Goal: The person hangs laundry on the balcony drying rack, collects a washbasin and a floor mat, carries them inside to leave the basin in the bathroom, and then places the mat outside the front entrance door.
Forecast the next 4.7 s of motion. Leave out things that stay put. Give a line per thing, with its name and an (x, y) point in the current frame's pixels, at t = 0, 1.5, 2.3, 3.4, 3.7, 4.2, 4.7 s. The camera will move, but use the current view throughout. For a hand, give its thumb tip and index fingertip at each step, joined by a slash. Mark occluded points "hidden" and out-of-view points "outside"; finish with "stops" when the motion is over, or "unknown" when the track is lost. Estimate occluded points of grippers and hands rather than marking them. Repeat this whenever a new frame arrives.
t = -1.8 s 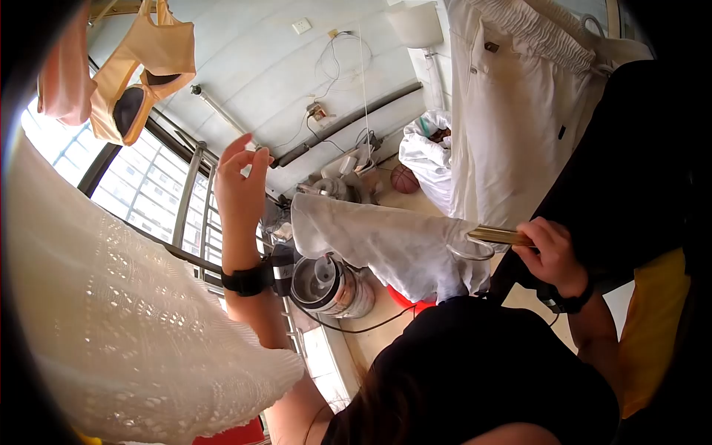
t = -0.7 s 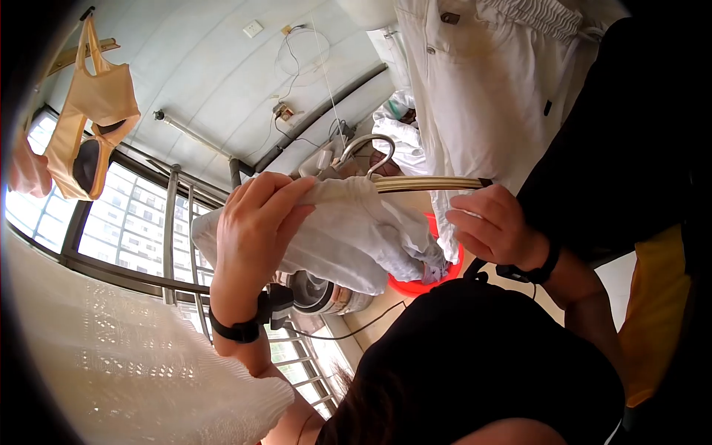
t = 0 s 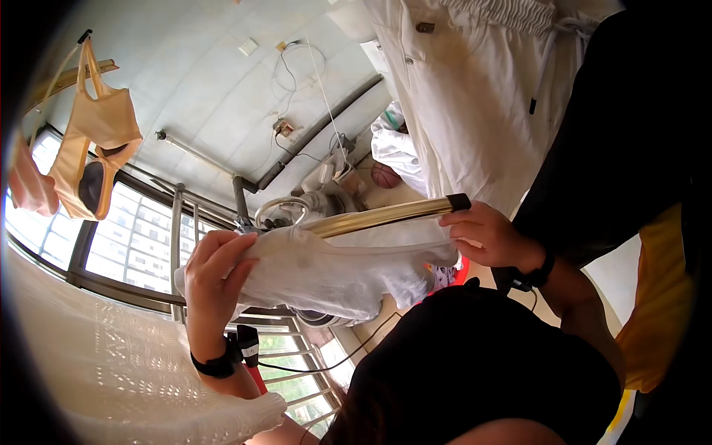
white T-shirt: (328, 267) (331, 242) (307, 241) outside outside (356, 30) (412, 56)
gold clothes hanger: (311, 230) (344, 203) (268, 176) outside outside outside hidden
left hand: (251, 260)/(250, 235) (200, 273)/(197, 257) (205, 249)/(191, 238) outside outside outside unknown
right hand: (460, 241)/(457, 235) (443, 194)/(431, 173) (441, 193)/(436, 149) (491, 234)/(488, 221) (499, 232)/(496, 218) (491, 237)/(488, 224) unknown

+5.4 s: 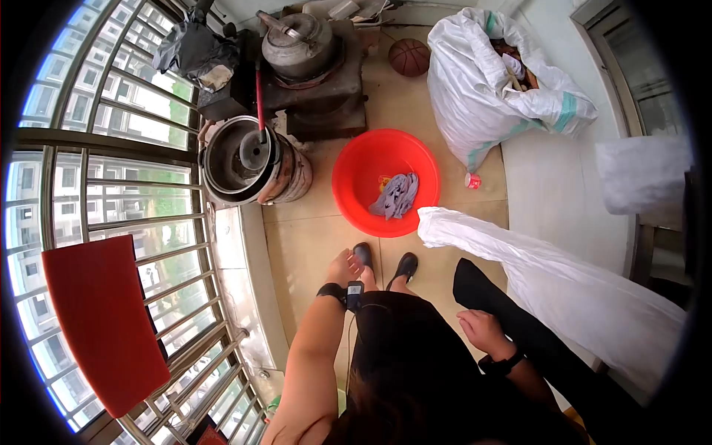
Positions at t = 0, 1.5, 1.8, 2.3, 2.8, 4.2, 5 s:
red plastic washbasin: (386, 184) (335, 306) (321, 364) (318, 425) outside outside outside
gray bird-print underwear: (395, 196) (360, 304) (350, 347) (347, 399) (353, 417) (377, 439) outside
left hand: (346, 246)/(352, 248) (346, 332)/(350, 330) (341, 380)/(343, 374) (345, 420)/(348, 419) (352, 440)/(360, 438) outside/(389, 440) outside
right hand: (464, 318)/(461, 315) (434, 348)/(430, 341) (414, 380)/(409, 376) (387, 422)/(384, 419) outside/(348, 444) (319, 430)/(316, 424) outside

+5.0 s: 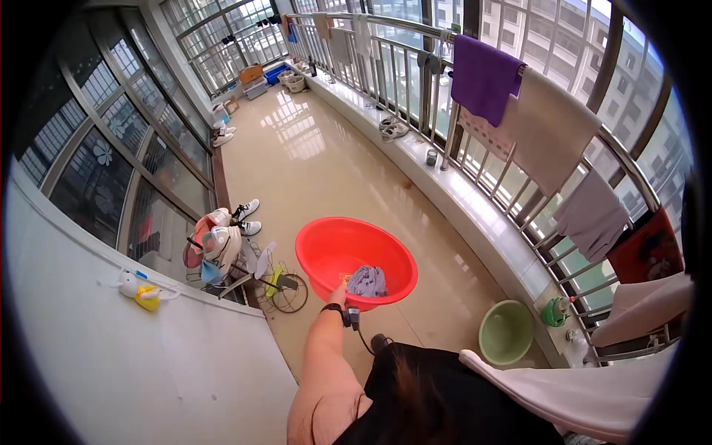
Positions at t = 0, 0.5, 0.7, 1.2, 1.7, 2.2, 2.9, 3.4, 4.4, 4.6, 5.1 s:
red plastic washbasin: (356, 261) (356, 173) (360, 133) (368, 98) (337, 131) (313, 155) (289, 194) (290, 202) (295, 133) stops
gray bird-print underwear: (366, 281) (366, 199) (366, 155) (372, 132) (367, 87) (405, 135) (398, 152) (392, 148) (354, 90) (359, 78) (367, 55)
left hand: (346, 284)/(349, 286) (337, 207)/(340, 212) (332, 171)/(333, 174) (326, 123)/(328, 123) (320, 143)/(320, 146) (305, 166)/(304, 172) (284, 205)/(289, 210) (281, 217)/(287, 220) (354, 99)/(360, 101) (355, 70)/(361, 70) (361, 36)/(365, 38)
right hand: (518, 369)/(519, 366) (473, 285)/(474, 285) (441, 179)/(442, 179) (378, 149)/(376, 149) (389, 80)/(390, 79) (420, 112)/(425, 112) (415, 109)/(419, 110) (404, 108)/(406, 109) (371, 64)/(371, 63) (391, 70)/(391, 70) (416, 61)/(415, 61)

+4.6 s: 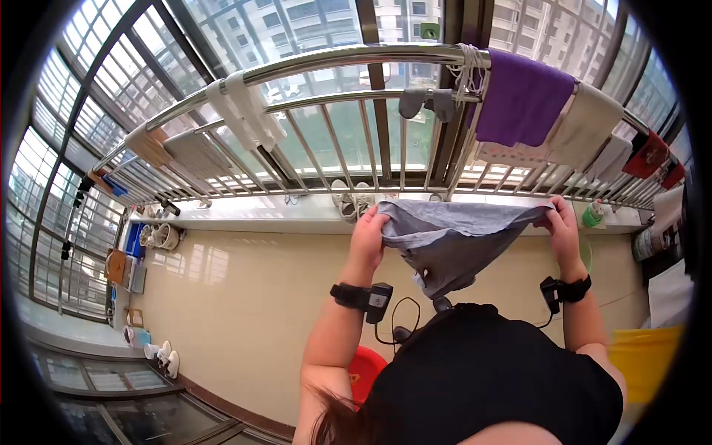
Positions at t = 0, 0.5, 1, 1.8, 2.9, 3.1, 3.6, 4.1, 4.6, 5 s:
gray bird-print underwear: (456, 237) (492, 196) (498, 211) (531, 215) (556, 227) (547, 223) (609, 196) (553, 245) (551, 241) (568, 238)
left hand: (387, 213)/(391, 203) (401, 136)/(415, 137) (459, 168)/(455, 147) (444, 169)/(450, 168) (486, 178)/(491, 179) (481, 184)/(488, 186) (496, 178)/(487, 134) (487, 199)/(485, 191) (489, 195)/(496, 155) (493, 176)/(497, 167)
right hand: (548, 204)/(546, 204) (589, 179)/(587, 178) (559, 187)/(563, 194) (598, 210)/(598, 208) (602, 225)/(597, 221) (596, 228)/(590, 225) (662, 267)/(673, 247) (617, 258)/(613, 257) (621, 256)/(622, 246) (631, 260)/(631, 255)

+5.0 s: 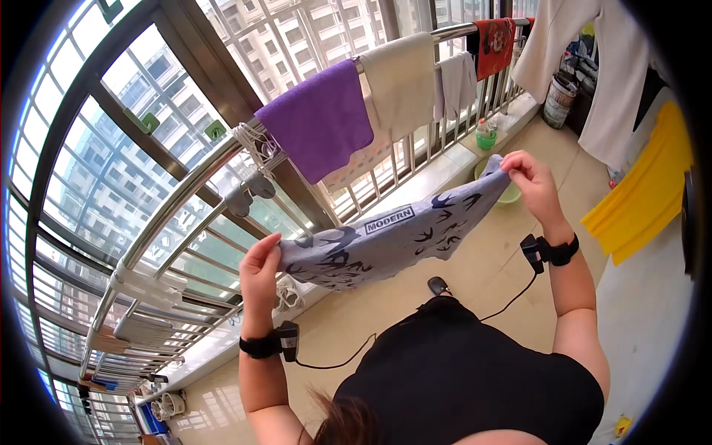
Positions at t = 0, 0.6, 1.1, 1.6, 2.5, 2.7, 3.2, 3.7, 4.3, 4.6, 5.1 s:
gray bird-print underwear: (389, 239) (427, 160) (426, 180) (416, 147) (427, 129) (431, 127) (418, 114) (434, 109) (467, 86) (467, 55) (452, 79)
pale lavender-white garment: (455, 85) (455, 85) (455, 85) (455, 85) (453, 79) (455, 75) (484, 89) (519, 143) (498, 134) stops
left hand: (282, 248)/(284, 235) (329, 194)/(328, 186) (339, 193)/(335, 186) (364, 139)/(363, 135) (396, 116)/(392, 116) (397, 113)/(396, 115) (398, 105)/(399, 107) (412, 98)/(413, 100) (462, 83)/(458, 83) (461, 47)/(452, 51) (447, 39)/(437, 43)
right hand: (504, 178)/(499, 176) (495, 146)/(492, 143) (478, 141)/(472, 139) (464, 132)/(460, 132) (462, 59)/(456, 53) (467, 59)/(463, 56) (514, 86)/(513, 87) (528, 125)/(527, 126) (490, 116)/(485, 115) (479, 115)/(469, 107) (474, 107)/(468, 109)

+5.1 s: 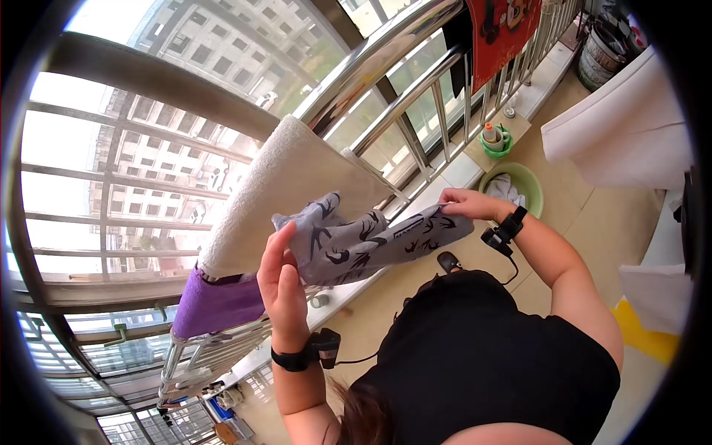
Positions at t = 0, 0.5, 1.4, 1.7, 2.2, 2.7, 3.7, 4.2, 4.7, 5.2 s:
gray bird-print underwear: (367, 240) (378, 222) (389, 135) (388, 132) (400, 114) (404, 112) (396, 134) (386, 149) (396, 137) (400, 129)
left hand: (287, 266)/(289, 223) (329, 249)/(317, 193) (334, 176)/(336, 159) (348, 160)/(341, 154) (360, 134)/(349, 127) (317, 146)/(320, 141) (312, 163)/(298, 153) (295, 181)/(288, 176) (320, 177)/(317, 175) (336, 168)/(332, 165)
right hand: (444, 215)/(436, 208) (444, 246)/(436, 254) (422, 67)/(407, 53) (413, 67)/(412, 59) (447, 79)/(446, 80) (443, 36)/(438, 39) (431, 52)/(425, 49) (434, 52)/(426, 50) (444, 42)/(436, 41) (449, 41)/(442, 30)

